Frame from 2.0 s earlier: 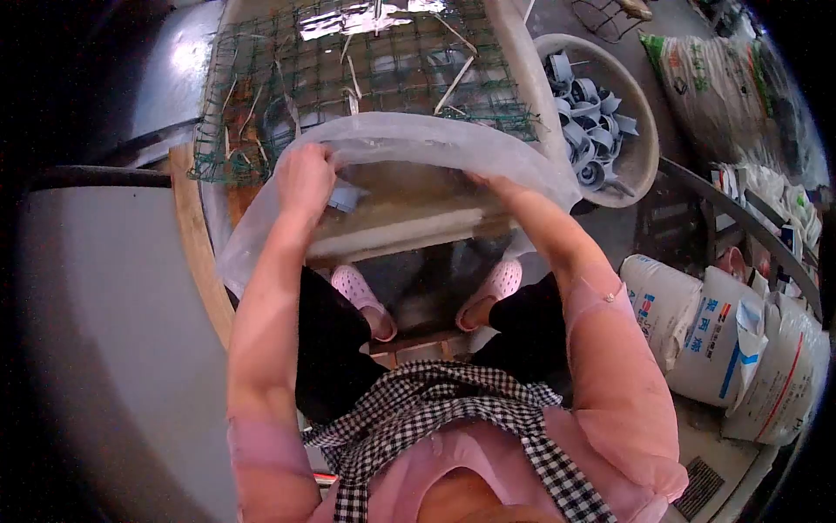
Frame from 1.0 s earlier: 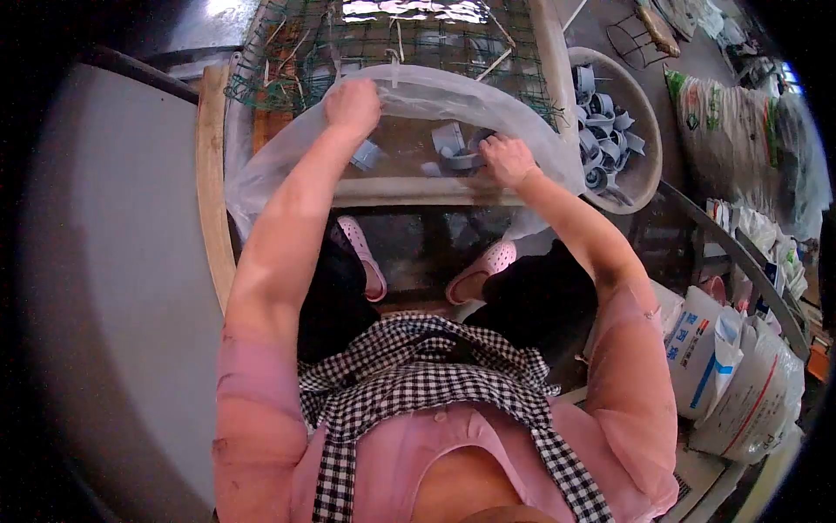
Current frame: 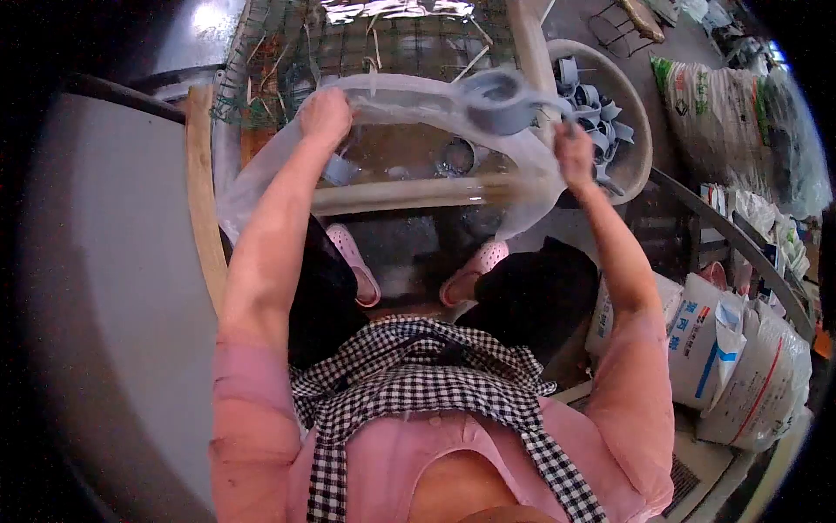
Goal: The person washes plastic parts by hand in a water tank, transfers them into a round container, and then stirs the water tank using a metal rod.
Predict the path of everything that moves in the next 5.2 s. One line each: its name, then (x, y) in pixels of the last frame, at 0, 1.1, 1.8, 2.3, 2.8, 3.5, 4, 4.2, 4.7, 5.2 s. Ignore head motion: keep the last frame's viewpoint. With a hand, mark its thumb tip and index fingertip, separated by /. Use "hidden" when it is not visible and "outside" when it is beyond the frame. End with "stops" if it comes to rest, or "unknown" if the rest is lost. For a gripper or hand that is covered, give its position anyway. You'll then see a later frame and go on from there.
translucent plastic sheet: (398, 99) (384, 98) (395, 101) (398, 103) (386, 101) (387, 155) (375, 146) (372, 139) (296, 172) (292, 170)
gray plastic part with handle: (457, 157) (428, 135) (418, 149) (412, 150) (424, 137) hidden hidden hidden hidden hidden
left hand: (355, 112)/(345, 106) (360, 111)/(350, 105) (358, 113)/(350, 107) (362, 113)/(350, 109) (347, 114)/(344, 114) (390, 211)/(379, 186) (343, 146)/(339, 136) (353, 138)/(351, 130) (355, 149)/(357, 139) (358, 148)/(360, 138)
right hand: (555, 134)/(552, 127) (400, 136)/(400, 135) (475, 88)/(461, 123) (489, 80)/(472, 118) (456, 150)/(460, 167) (565, 128)/(580, 111) (377, 187)/(368, 183) (335, 196)/(327, 198) (363, 186)/(355, 186) (350, 181)/(338, 176)

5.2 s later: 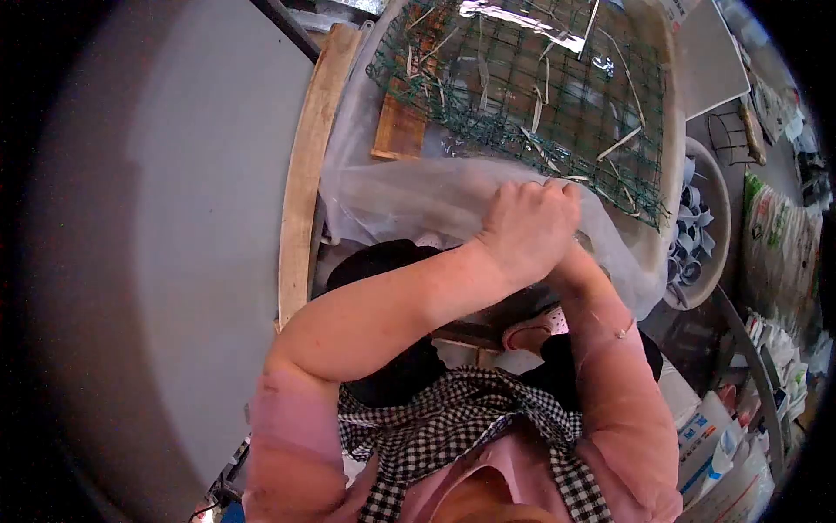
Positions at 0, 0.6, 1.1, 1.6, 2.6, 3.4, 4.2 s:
translucent plastic sheet: (464, 194) (466, 202) (472, 191) (540, 176) (533, 139) (534, 132) (503, 218)
left hand: (556, 213)/(559, 201) (563, 219)/(562, 212) (558, 210)/(558, 202) (539, 168)/(540, 163) (509, 137)/(510, 129) (525, 120)/(516, 117) (435, 258)/(433, 251)
right hand: (508, 227)/(494, 213) (447, 186)/(436, 179) (476, 206)/(467, 197) (479, 198)/(472, 189) (595, 204)/(599, 201) (592, 205)/(592, 203) (589, 296)/(585, 280)

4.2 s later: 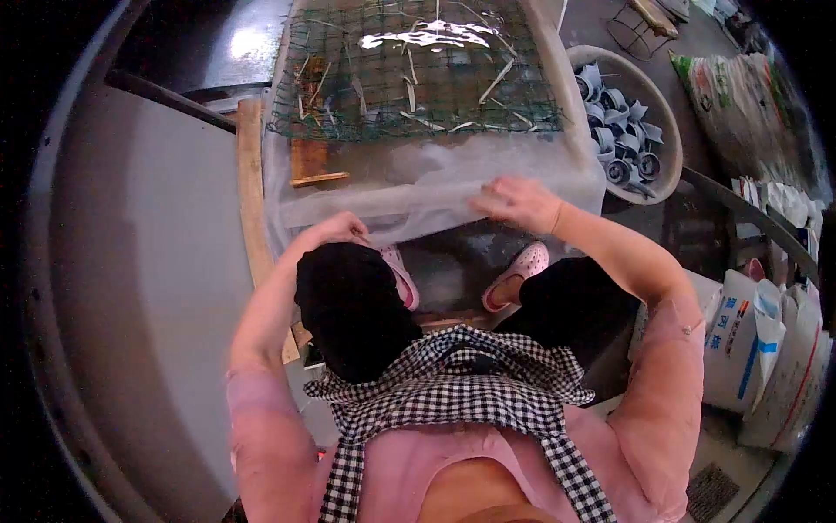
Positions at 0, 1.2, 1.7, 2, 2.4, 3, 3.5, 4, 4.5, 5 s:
translucent plastic sheet: (431, 196) (448, 217) stops
green wire mesh: (413, 68) (413, 78) (406, 77) (406, 87) (414, 103) (410, 111) (419, 121) (410, 118) (399, 141) (398, 131)
left hand: (364, 245)/(363, 241) (343, 152)/(331, 138) (265, 131)/(256, 131) (253, 125)/(253, 120) (272, 163)/(265, 162) (282, 205)/(282, 197) (283, 207)/(281, 206) (271, 178)/(261, 190) (274, 198)/(260, 217) (295, 191)/(281, 212)
right hand: (500, 213)/(482, 199) (550, 151)/(537, 123) (546, 103)/(534, 85) (563, 134)/(549, 113) (573, 156)/(558, 135) (580, 142)/(569, 123) (558, 179)/(555, 169) (533, 163)/(531, 131) (529, 183)/(530, 154) (516, 167)/(519, 154)

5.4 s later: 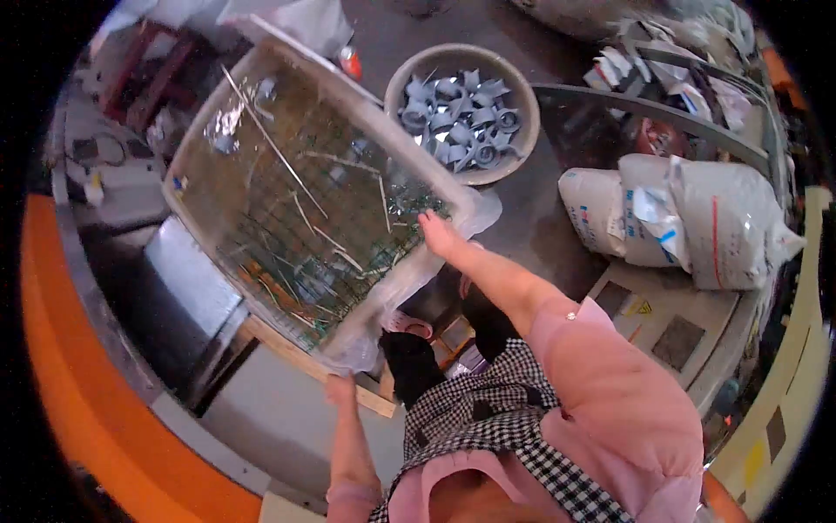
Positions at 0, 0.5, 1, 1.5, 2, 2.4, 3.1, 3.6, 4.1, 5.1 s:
long metal rod: (272, 141) (272, 141) (272, 141) (272, 141) (272, 141) (272, 141) (272, 141) (272, 141) (272, 141) (227, 101)
left hand: (352, 370)/(337, 374) (359, 358)/(341, 358) (439, 344)/(431, 351) (513, 202)/(512, 212) (489, 269)/(487, 274) (532, 125)/(525, 127) (544, 67)/(545, 76) outside outside outside
right hand: (427, 243)/(414, 220) (603, 252)/(611, 226) (695, 156)/(700, 138) (705, 98)/(707, 86) outside outside outside outside outside/(213, 5) (201, 50)/(202, 54)

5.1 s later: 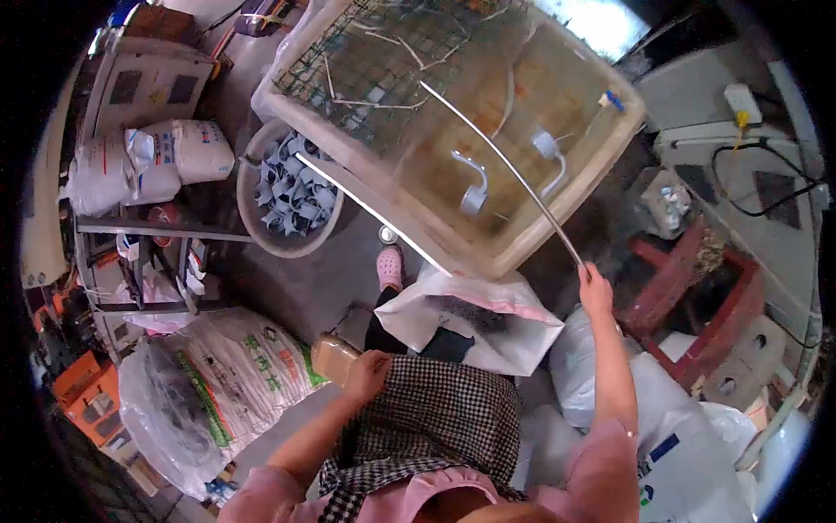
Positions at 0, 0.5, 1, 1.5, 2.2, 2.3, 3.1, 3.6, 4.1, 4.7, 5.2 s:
gray plastic part with handle: (473, 196) (473, 196) (473, 196) (473, 196) (473, 196) (473, 196) (473, 196) (473, 196) (443, 169) (426, 137) hidden
gray plastic part with handle: (546, 148) (546, 148) (546, 148) (546, 148) (546, 148) (546, 148) (546, 148) (546, 148) (546, 148) (546, 148) (544, 168)
long metal rod: (512, 165) (497, 218) (524, 200) (474, 172) (483, 182) (488, 181) (533, 188) (598, 269) (544, 233) (524, 186) (653, 250)
left hand: (389, 364)/(386, 360) (375, 351)/(372, 347) (422, 360)/(419, 357) (434, 359)/(430, 356) (437, 363)/(433, 360) (440, 362)/(437, 360) (430, 375)/(428, 372) (421, 381)/(417, 377) (419, 373)/(417, 370) (415, 369)/(412, 369) (420, 377)/(418, 375)
right hand: (582, 267)/(585, 265) (601, 299)/(607, 295) (612, 270)/(614, 268) (538, 210)/(540, 208) (543, 243)/(543, 239) (541, 241)/(542, 237) (616, 262)/(616, 257) (691, 310)/(693, 307) (617, 283)/(618, 281) (594, 249)/(594, 247) (719, 347)/(719, 342)

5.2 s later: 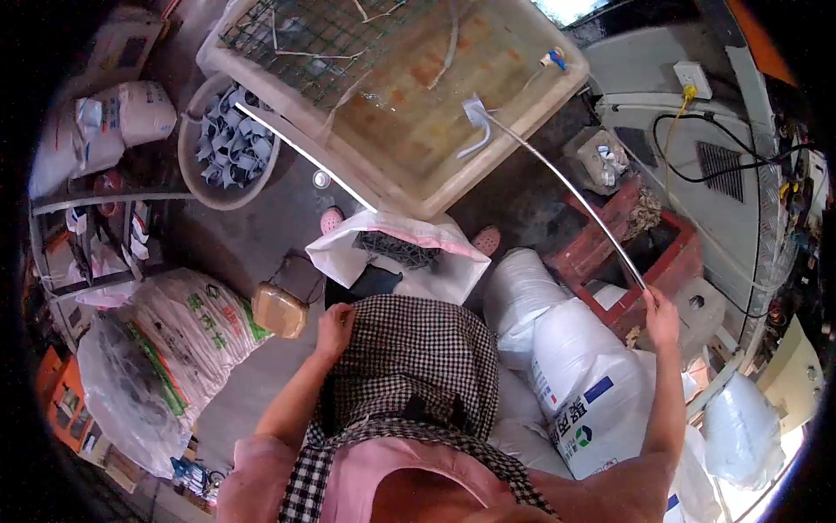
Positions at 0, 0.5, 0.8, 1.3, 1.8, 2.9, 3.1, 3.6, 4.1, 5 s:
gray plastic part with handle: (475, 115) (455, 121) (421, 106) (388, 96) (370, 80) (369, 56) hidden hidden hidden hidden
long metal rod: (575, 191) (549, 185) (496, 149) (491, 180) (444, 142) (430, 124) (458, 134) (436, 95) (428, 104) (386, 120)
left hand: (352, 314)/(349, 312) (345, 315)/(342, 315) (346, 315)/(343, 314) (340, 317)/(337, 316) (340, 309)/(337, 308) (343, 307)/(341, 306) (341, 306)/(339, 305) stops
right hand: (648, 292)/(649, 288) (622, 265)/(625, 266) (563, 224)/(564, 226) (580, 273)/(582, 270) (509, 213)/(511, 213) (482, 186)/(482, 187) (515, 224)/(518, 223) (477, 147)/(482, 150) (470, 161)/(474, 162) (442, 155)/(445, 154)

